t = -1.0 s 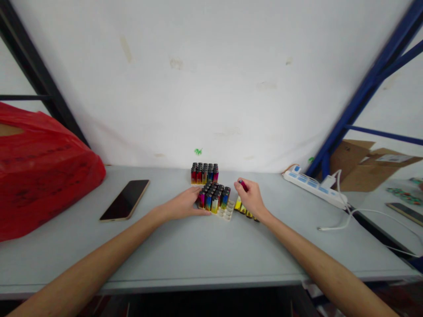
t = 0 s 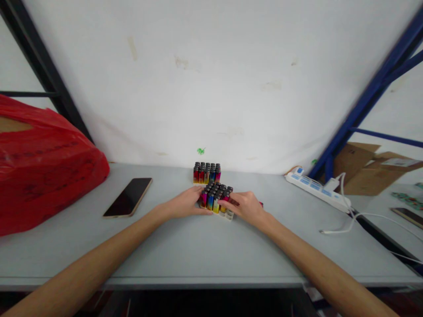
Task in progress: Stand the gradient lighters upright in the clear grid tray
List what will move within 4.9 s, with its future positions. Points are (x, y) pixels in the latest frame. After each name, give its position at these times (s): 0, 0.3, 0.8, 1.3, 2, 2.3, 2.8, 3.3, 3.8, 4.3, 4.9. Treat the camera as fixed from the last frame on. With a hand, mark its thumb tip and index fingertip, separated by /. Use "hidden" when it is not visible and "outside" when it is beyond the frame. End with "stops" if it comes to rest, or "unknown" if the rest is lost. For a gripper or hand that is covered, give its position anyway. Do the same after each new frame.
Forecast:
red-gold gradient lighter: (261, 205) (261, 205) (261, 205) (261, 205) (269, 201) (252, 183) (245, 185) (244, 186) (238, 187) (230, 204) (225, 206)
right hand: (219, 202)/(232, 208) (218, 205)/(232, 209) (239, 184)/(245, 194) (250, 190)/(252, 192) (265, 200)/(260, 194) (248, 182)/(247, 185) (241, 173)/(246, 191) (240, 174)/(242, 192) (232, 188)/(234, 188) (222, 208)/(227, 204) (223, 202)/(226, 195)

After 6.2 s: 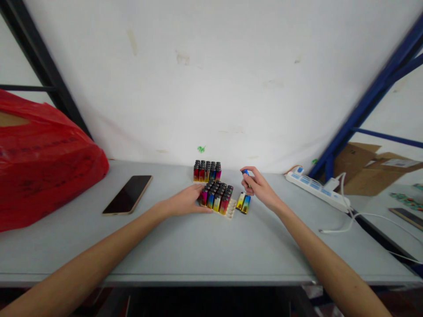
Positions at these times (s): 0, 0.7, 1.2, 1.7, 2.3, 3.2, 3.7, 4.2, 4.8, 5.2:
dark blue-gold gradient lighter: (247, 175) (244, 187) (240, 189) (237, 194) stops
light blue-gold gradient lighter: (246, 203) (246, 203) (246, 203) (246, 203) (246, 203) (250, 176) (248, 183) (250, 183) (241, 187) (236, 198)
right hand: (242, 175)/(241, 173) (233, 184)/(240, 194) (234, 183)/(237, 190) (234, 194)/(238, 196) (243, 199)/(243, 189) (241, 173)/(244, 185) (237, 180)/(243, 191) (239, 179)/(246, 190) (231, 188)/(233, 189) (232, 198)/(234, 192)

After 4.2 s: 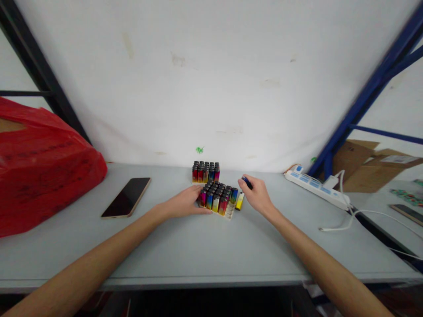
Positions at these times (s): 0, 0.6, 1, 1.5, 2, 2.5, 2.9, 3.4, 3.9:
light blue-gold gradient lighter: (248, 183) (239, 188) (234, 198) stops
silver-gold gradient lighter: (240, 201) (240, 201) (240, 201) (240, 201) (248, 182) (247, 178) (243, 184) (243, 186) (236, 197)
right hand: (237, 179)/(245, 190) (230, 188)/(232, 189) (231, 198)/(233, 192) (240, 186)/(240, 183) (246, 178)/(244, 178) (239, 175)/(248, 189) (235, 184)/(245, 194) (232, 184)/(242, 194) (229, 191)/(232, 196)

